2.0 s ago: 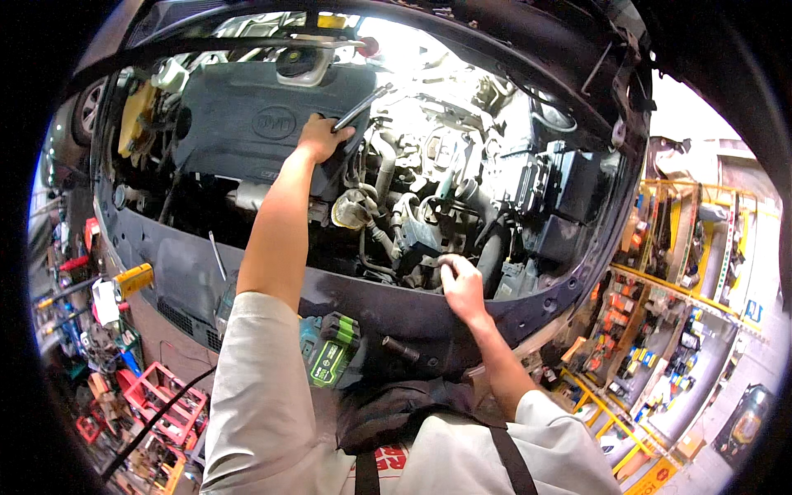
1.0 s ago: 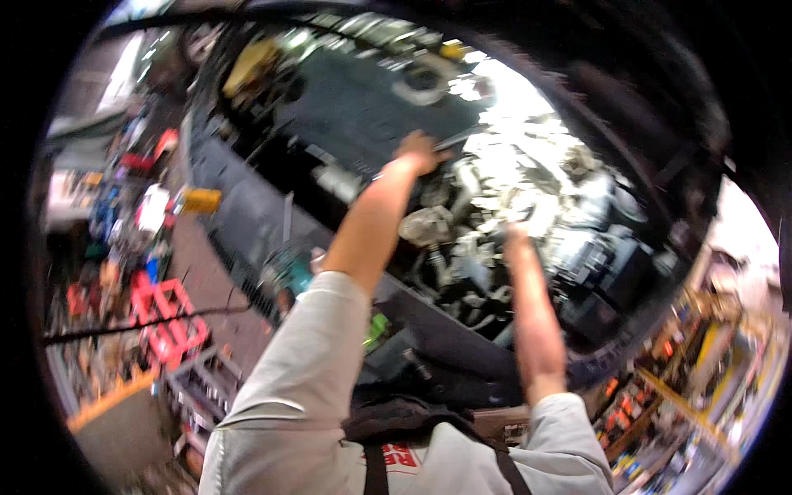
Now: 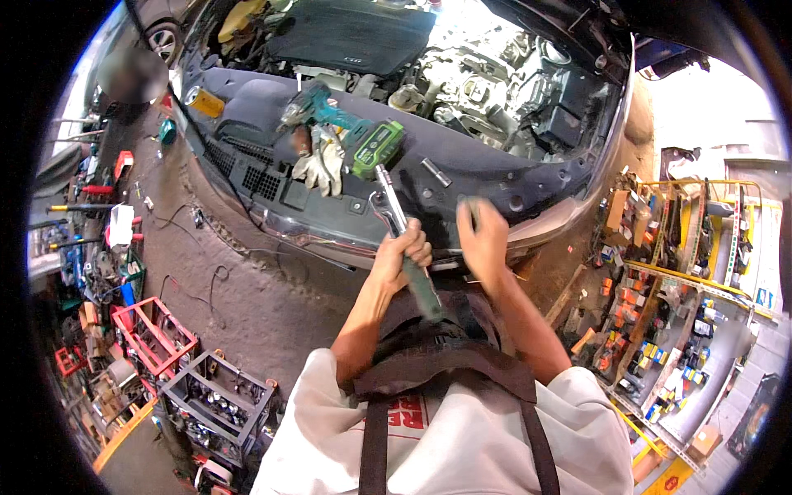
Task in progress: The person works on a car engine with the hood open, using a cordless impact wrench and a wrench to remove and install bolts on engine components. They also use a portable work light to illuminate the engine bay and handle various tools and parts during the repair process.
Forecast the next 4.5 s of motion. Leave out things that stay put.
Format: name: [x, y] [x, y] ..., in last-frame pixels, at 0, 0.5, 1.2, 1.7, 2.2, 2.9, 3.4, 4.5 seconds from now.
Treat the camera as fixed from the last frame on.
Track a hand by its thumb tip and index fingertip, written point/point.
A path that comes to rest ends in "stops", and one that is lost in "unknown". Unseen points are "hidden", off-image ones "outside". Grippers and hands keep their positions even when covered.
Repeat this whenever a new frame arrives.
long chrome socket extension bar: [395, 208] [387, 228] [463, 327] [529, 278] [527, 257] hidden hidden hidden
ratchet wrench with dark grip: [408, 262] [380, 269] [445, 328] [514, 288] hidden hidden hidden hidden
short metal socket: [436, 172] [419, 234] hidden hidden hidden hidden hidden hidden
left hand: [416, 226]/[416, 235] [396, 251]/[389, 246] [435, 272]/[433, 266] [428, 272]/[423, 269] [402, 335]/[396, 333] [450, 170]/[449, 160] [451, 102]/[447, 103] [452, 119]/[448, 118]
right hand: [455, 210]/[461, 207] [418, 218]/[414, 223] [459, 311]/[457, 317] [522, 281]/[524, 286] [507, 306]/[504, 304] [545, 162]/[545, 159] [539, 174]/[540, 168] [540, 186]/[540, 179]

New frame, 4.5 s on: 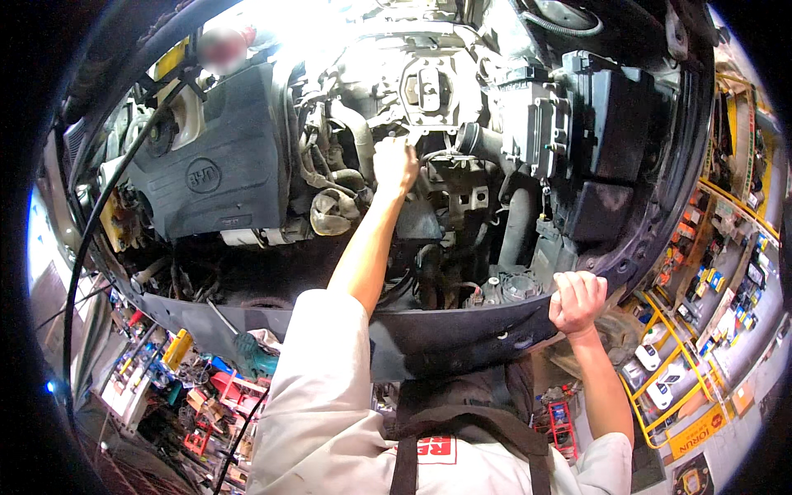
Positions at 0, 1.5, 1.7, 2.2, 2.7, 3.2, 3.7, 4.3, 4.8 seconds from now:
teal cordless impact wrench with green battery: [257, 355] [257, 355] [257, 355] [257, 355] [257, 355] [257, 355] [257, 355] [257, 355] [302, 313]
left hand: [414, 147]/[408, 144] [404, 61]/[397, 61] [396, 65]/[392, 63] [406, 67]/[400, 62] [393, 67]/[391, 66] [428, 161]/[421, 153] [454, 366]/[455, 363] [388, 396]/[380, 392] [377, 397]/[368, 391]
right hand: [559, 289]/[561, 276] [562, 307]/[563, 291] [562, 307]/[562, 292] [561, 308]/[563, 296] [559, 302]/[562, 290] [556, 275]/[558, 266] [558, 247]/[559, 243] [439, 326]/[434, 315] [296, 309]/[275, 285]

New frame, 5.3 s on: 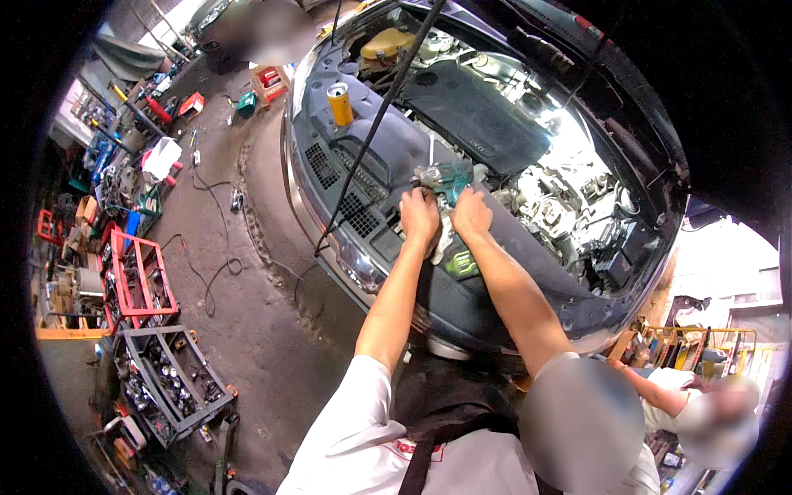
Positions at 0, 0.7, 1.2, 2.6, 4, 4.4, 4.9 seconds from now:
teal cordless impact wrench with green battery: [459, 210] [452, 218] [460, 226] [527, 419] [541, 372] stops
long screwdriver with reddish handle: [420, 192] [425, 193] [432, 193] [541, 390] hidden hidden hidden
left hand: [432, 198]/[424, 192] [432, 203]/[422, 199] [442, 215]/[442, 207] [521, 440]/[527, 419] [540, 338]/[538, 323] [543, 334]/[543, 323] [554, 322]/[553, 320]
right hand: [462, 203]/[466, 198] [442, 212]/[453, 208] [448, 222]/[461, 219] [545, 421]/[545, 417] [493, 409]/[494, 410] [546, 381]/[544, 382] [649, 240]/[653, 229]

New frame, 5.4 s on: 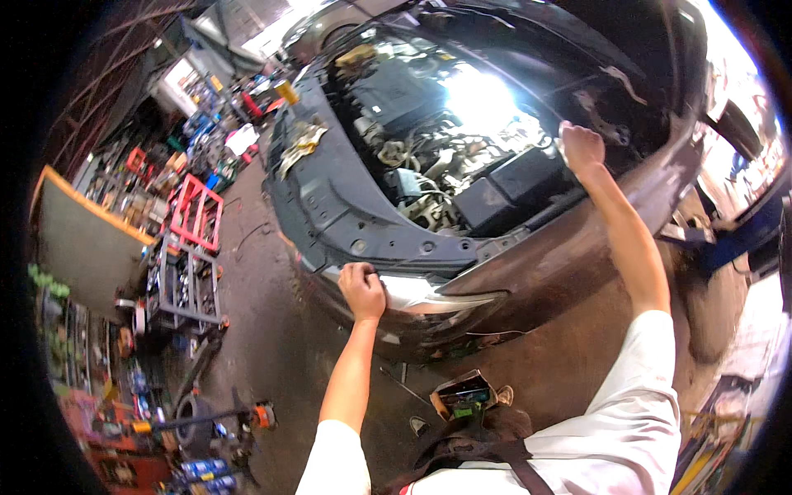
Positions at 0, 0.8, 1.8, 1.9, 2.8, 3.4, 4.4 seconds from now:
open cardboard tool box: [463, 397] [463, 397] [454, 398] [442, 399] [353, 359] [280, 316] hidden
pair of white work gloves: [302, 145] [302, 145] [302, 145] [302, 145] [302, 145] [302, 145] [321, 152]
left hand: [370, 275]/[371, 272] [363, 259]/[363, 256] outside outside [284, 417]/[286, 419] [244, 307]/[244, 309] [312, 94]/[315, 80]
right hand: [568, 137]/[569, 136] [544, 256]/[549, 237] [424, 396]/[430, 393] [402, 394]/[405, 393] [339, 343]/[346, 344] [299, 200]/[307, 200] [348, 154]/[357, 160]

